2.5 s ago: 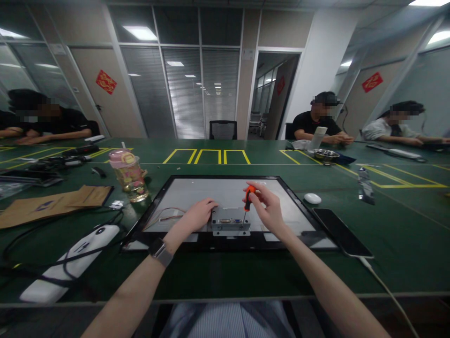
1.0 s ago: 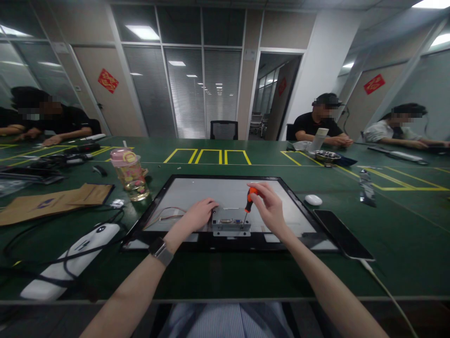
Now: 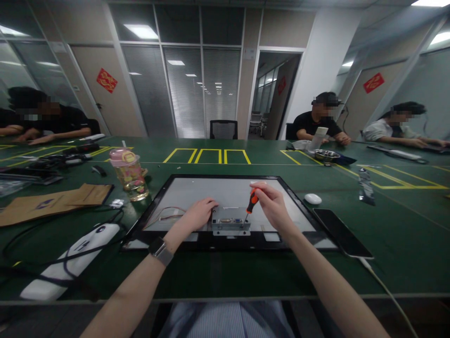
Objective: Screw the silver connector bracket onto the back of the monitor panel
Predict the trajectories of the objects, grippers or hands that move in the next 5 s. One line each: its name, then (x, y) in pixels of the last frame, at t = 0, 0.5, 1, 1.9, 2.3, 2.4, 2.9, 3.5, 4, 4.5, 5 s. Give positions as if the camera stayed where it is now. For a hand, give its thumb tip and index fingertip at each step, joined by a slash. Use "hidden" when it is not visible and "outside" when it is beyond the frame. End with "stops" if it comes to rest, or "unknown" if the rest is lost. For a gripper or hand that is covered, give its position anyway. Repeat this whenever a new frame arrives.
right hand: (255, 190)/(250, 188) (258, 187)/(250, 187) (256, 189)/(248, 188) (253, 192)/(249, 188) (251, 194)/(248, 188) (252, 193)/(247, 185) (257, 188)/(251, 187) (252, 193)/(247, 190) (250, 195)/(247, 191) (253, 192)/(244, 186) (247, 197)/(245, 185)

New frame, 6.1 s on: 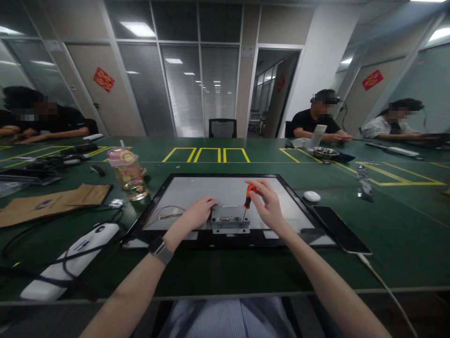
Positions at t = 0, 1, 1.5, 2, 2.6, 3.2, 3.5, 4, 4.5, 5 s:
orange and black screwdriver: (248, 199) (248, 197) (237, 201) (236, 201) (232, 201) (226, 200) stops
right hand: (251, 192)/(244, 182) (249, 193)/(247, 178) (239, 198)/(242, 187) (238, 200)/(239, 189) (237, 200)/(232, 190) (227, 195)/(222, 189) (234, 192)/(225, 183) (237, 190)/(228, 184) (235, 194)/(227, 182) (233, 195)/(224, 185)

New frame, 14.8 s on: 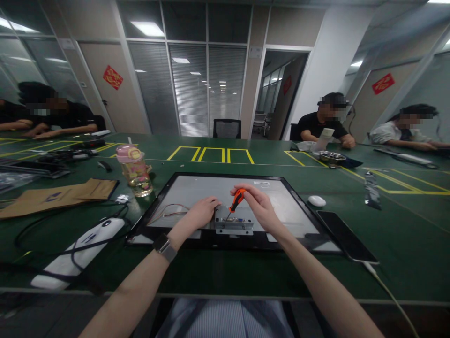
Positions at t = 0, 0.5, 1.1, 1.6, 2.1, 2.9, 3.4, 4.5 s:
right hand: (244, 192)/(235, 187) (242, 195)/(235, 186) (242, 195)/(235, 186) (241, 196)/(236, 188) (241, 196)/(236, 190) (245, 193)/(237, 193) (244, 195)/(238, 197) (239, 199)/(234, 193)

